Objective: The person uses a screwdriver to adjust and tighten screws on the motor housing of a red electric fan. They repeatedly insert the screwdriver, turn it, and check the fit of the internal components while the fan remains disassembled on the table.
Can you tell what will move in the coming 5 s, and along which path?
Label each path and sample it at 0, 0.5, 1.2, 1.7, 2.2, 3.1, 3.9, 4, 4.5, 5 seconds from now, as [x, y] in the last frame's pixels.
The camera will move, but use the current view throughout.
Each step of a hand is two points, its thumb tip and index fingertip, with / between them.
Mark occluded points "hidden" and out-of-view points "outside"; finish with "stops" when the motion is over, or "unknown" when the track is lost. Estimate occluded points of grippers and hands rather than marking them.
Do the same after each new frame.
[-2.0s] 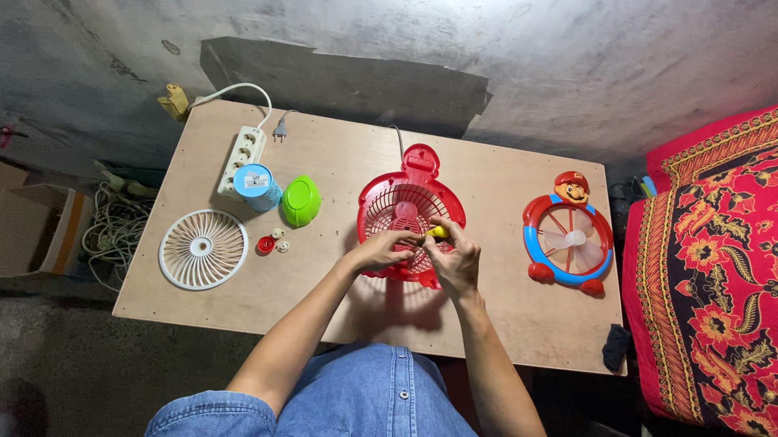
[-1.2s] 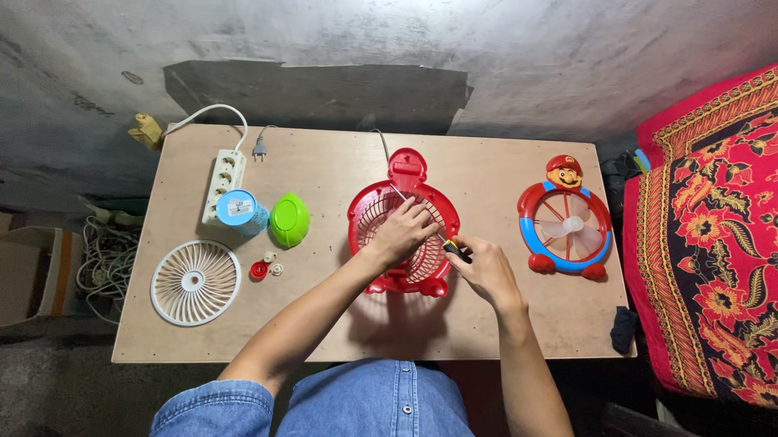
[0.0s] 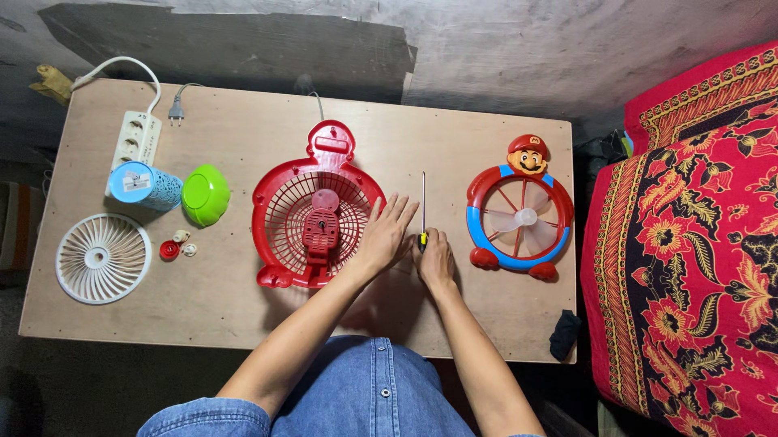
yellow and black screwdriver: [424, 228] [411, 242] stops
red vented motor cover: [322, 223] [327, 229] [331, 226] [332, 227] [336, 232] [330, 225] stops
red fan body with rear grille: [320, 215] [320, 215] [331, 223] [327, 225] [333, 226] [323, 225] [316, 225] [315, 225] [315, 224] [306, 231]
left hand: [412, 238]/[414, 202] [323, 211]/[316, 194] [321, 209]/[334, 218] [327, 217]/[326, 211] [327, 229]/[327, 219] [339, 256]/[318, 218] [336, 267]/[316, 223] [338, 267]/[318, 222] [344, 262]/[323, 221] [329, 228]/[329, 207]
right hand: [413, 240]/[426, 231] [335, 239]/[352, 203] [310, 250]/[339, 210] [312, 248]/[338, 210] [346, 231]/[354, 222] [324, 208]/[350, 207] [322, 211]/[349, 204] [321, 211]/[350, 202] [327, 210]/[350, 202] [353, 196]/[365, 188]

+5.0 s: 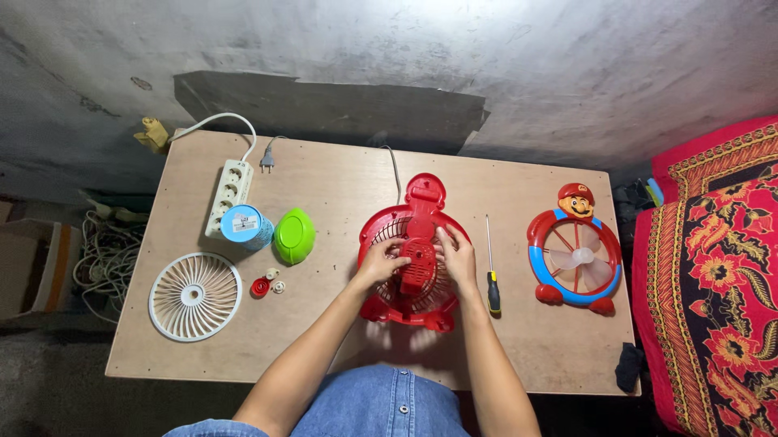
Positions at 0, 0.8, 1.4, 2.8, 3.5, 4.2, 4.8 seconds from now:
yellow and black screwdriver: [491, 271] [491, 271] [491, 271] [509, 250] [498, 261] [511, 239] [505, 244]
red vented motor cover: [418, 255] [480, 225] [555, 211] [550, 206] stops
left hand: [408, 260]/[406, 241] [463, 230]/[450, 211] [520, 224]/[500, 207] [494, 253]/[495, 221] [445, 247]/[453, 239] [446, 266]/[435, 228] [438, 276]/[439, 260]
right hand: [440, 231]/[443, 224] [461, 245]/[500, 224] [516, 234]/[551, 213] [495, 252]/[488, 250] [544, 236]/[532, 219] [497, 236]/[503, 226] [485, 250]/[491, 240]

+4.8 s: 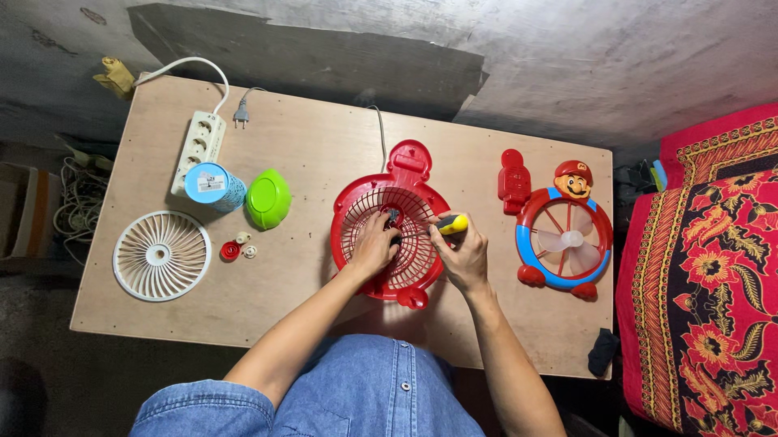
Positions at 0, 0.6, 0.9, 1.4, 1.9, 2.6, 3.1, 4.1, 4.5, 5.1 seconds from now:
yellow and black screwdriver: [438, 226] [435, 232] [434, 236] [416, 234] [408, 236] [399, 243] [402, 237] [414, 237] [427, 229] [413, 241]
left hand: [396, 248]/[398, 232] [394, 246]/[400, 237] [397, 244]/[397, 236] [393, 250]/[391, 224] [396, 248]/[390, 234] [395, 247]/[391, 233] [397, 247]/[392, 233] [404, 240]/[427, 221] [422, 231]/[421, 212] [410, 240]/[413, 234]
right hand: [432, 227]/[440, 217] [428, 236]/[434, 223] [422, 244]/[427, 227] [426, 226]/[437, 233] [422, 245]/[427, 232] [418, 249]/[423, 247] [421, 240]/[427, 242] [414, 248]/[421, 204] [416, 228]/[440, 207] [411, 244]/[417, 210]

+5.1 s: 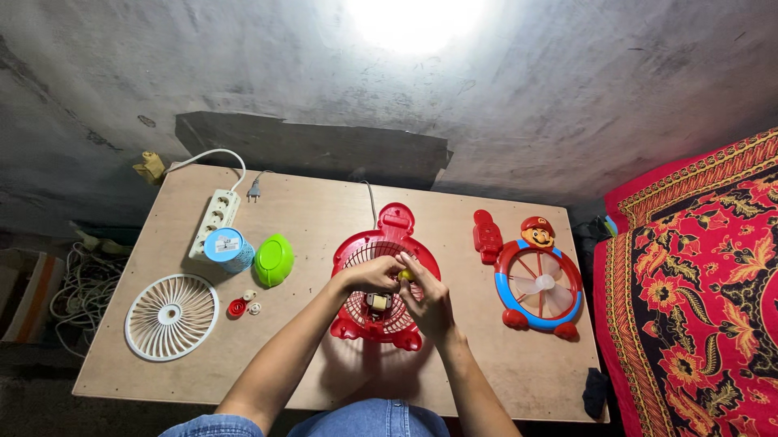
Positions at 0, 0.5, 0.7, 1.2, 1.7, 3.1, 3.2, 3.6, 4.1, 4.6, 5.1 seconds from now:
left hand: [401, 287]/[404, 284] [406, 282]/[408, 257] [394, 290]/[411, 269] [404, 277]/[401, 267] [396, 284]/[399, 276] [397, 280]/[403, 270] [397, 277]/[401, 259] [396, 290]/[406, 253] [405, 273]/[401, 257] [397, 281]/[403, 266] [397, 285]/[408, 260]
right hand: [403, 282]/[405, 251] [399, 268]/[407, 251] [395, 282]/[395, 258] [397, 269]/[407, 254] [397, 271]/[408, 246] [393, 275]/[395, 251] [390, 267]/[403, 246] [397, 279]/[393, 269] [395, 265]/[409, 259] [393, 273]/[401, 244] [407, 280]/[393, 261]

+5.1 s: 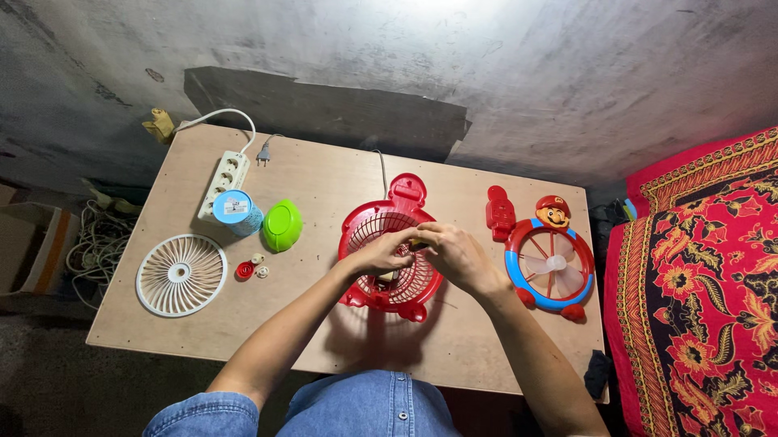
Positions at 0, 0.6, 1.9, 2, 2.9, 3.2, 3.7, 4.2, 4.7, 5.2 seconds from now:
right hand: [424, 253]/[411, 234] [421, 246]/[418, 238] [416, 243]/[423, 233] [418, 253]/[414, 237] [414, 250]/[423, 224] [417, 246]/[421, 237] [419, 238]/[436, 234] [415, 252]/[421, 226] [424, 255]/[419, 243] [416, 250]/[422, 237]

